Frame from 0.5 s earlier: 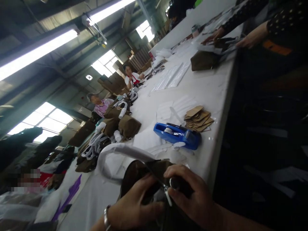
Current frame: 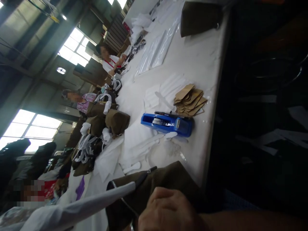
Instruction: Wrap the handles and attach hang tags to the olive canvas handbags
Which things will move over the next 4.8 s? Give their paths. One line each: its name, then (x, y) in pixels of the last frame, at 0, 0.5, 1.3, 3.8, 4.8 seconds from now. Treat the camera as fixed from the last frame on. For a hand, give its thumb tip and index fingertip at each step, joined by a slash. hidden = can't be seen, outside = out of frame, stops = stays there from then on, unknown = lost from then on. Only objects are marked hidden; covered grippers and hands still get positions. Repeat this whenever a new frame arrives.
olive canvas handbag with white-wrapped handles: (152, 192) outside outside outside outside
left hand: (156, 203)/(161, 188) (173, 228)/(167, 184) outside/(166, 215) outside outside
right hand: outside (162, 191)/(158, 194) (160, 224)/(153, 194) (152, 186)/(155, 169) (158, 212)/(153, 167)

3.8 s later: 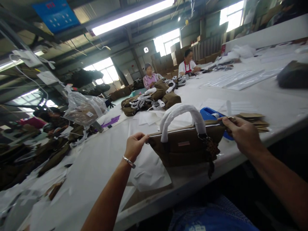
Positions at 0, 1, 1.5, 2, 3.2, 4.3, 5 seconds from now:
olive canvas handbag with white-wrapped handles: (185, 146) (184, 147) (183, 155) (184, 150) (186, 157) stops
left hand: (150, 136)/(147, 142) (157, 140)/(154, 132) (186, 131)/(185, 128) (157, 121)/(170, 123) (175, 126)/(176, 128) (185, 131)/(180, 119) (172, 122)/(169, 133)
right hand: (221, 119)/(218, 121) (203, 138)/(205, 126) (200, 141)/(199, 133) (198, 141)/(205, 131) (195, 119)/(192, 126) (200, 125)/(194, 115) (191, 126)/(186, 122)

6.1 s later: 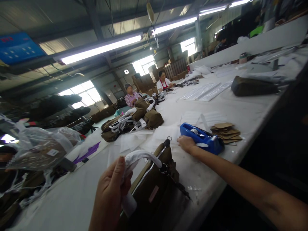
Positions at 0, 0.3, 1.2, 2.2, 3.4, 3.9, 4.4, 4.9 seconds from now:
olive canvas handbag with white-wrapped handles: (150, 191) (148, 197) (162, 215) (157, 208) (160, 219) (169, 224) outside outside
white serrated tie strip: (176, 141) (176, 137) (172, 179) (167, 193) (168, 174) (176, 182) (180, 182) (156, 170)
left hand: (126, 157)/(126, 176) (124, 151)/(128, 157) (175, 171)/(161, 147) (162, 166)/(159, 170) (149, 165)/(158, 169) (151, 170)/(153, 165) (149, 168)/(148, 159) (149, 167)/(149, 159)
right hand: (176, 144)/(178, 143) (182, 140)/(183, 144) (168, 182)/(172, 181) (181, 141)/(181, 143) (170, 177)/(172, 184) (164, 186)/(165, 188) (178, 192)/(168, 172) (160, 178)/(167, 184)

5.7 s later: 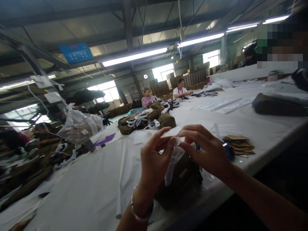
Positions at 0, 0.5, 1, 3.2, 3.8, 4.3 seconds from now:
olive canvas handbag with white-wrapped handles: (179, 181) (178, 177) (170, 170) (161, 174) stops
white serrated tie strip: (177, 140) (187, 153) hidden (167, 167) stops
thin plastic tag fastener loop: hidden hidden hidden (197, 162) (227, 169) (228, 174)
left hand: (177, 140)/(171, 129) (168, 136)/(172, 137) (167, 139)/(165, 132) (186, 170)/(187, 167) (200, 185)/(204, 190) (198, 183)/(201, 183)
right hand: (181, 141)/(178, 139) (192, 146)/(187, 136) (208, 142)/(205, 138) (196, 161)/(196, 162) (231, 166)/(229, 167) (232, 170)/(230, 171)

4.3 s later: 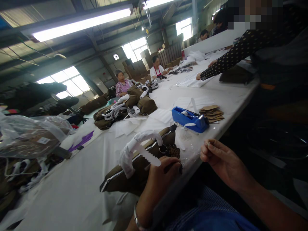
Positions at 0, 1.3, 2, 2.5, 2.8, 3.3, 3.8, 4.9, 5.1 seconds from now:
olive canvas handbag with white-wrapped handles: (141, 167) (143, 167) (142, 164) (141, 161) stops
thin plastic tag fastener loop: (204, 149) (184, 162) (183, 187) (189, 150) (184, 156) (173, 148) (168, 154) (170, 148) (170, 148)
left hand: (178, 165)/(181, 163) (164, 158)/(168, 157) (173, 155)/(175, 154) (168, 155)/(167, 156) (165, 157)/(161, 151) stops
right hand: (208, 145)/(206, 145) (180, 158)/(183, 166) (182, 162)/(186, 168) (192, 148)/(185, 150) (187, 153)/(183, 151) (179, 149)/(172, 146) (172, 155)/(167, 154) (176, 151)/(170, 148) (177, 151)/(171, 148)

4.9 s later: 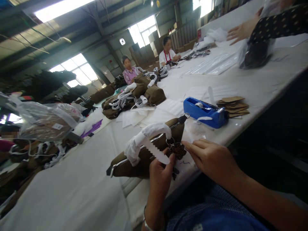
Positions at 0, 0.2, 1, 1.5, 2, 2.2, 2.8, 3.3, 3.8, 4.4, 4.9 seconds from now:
thin plastic tag fastener loop: (182, 144) (183, 144) (183, 145) (178, 144) (174, 140) (174, 134) (182, 133) (181, 136) (179, 140) (177, 141) (174, 139)
left hand: (174, 154)/(174, 147) (174, 154)/(173, 147) (173, 154)/(173, 147) (168, 155)/(169, 149) (161, 143)/(160, 137) (161, 140)/(160, 134) (158, 141)/(160, 140) (168, 140)/(173, 140) (174, 141)/(176, 141) stops
right hand: (190, 148)/(183, 144) (191, 148)/(184, 144) (191, 148)/(184, 144) (185, 148)/(179, 146) (182, 142)/(175, 140) (181, 136)/(175, 135) (187, 135)/(183, 134) (187, 137)/(182, 135) (182, 139)/(180, 137) (178, 141)/(177, 139) (176, 142)/(174, 141)

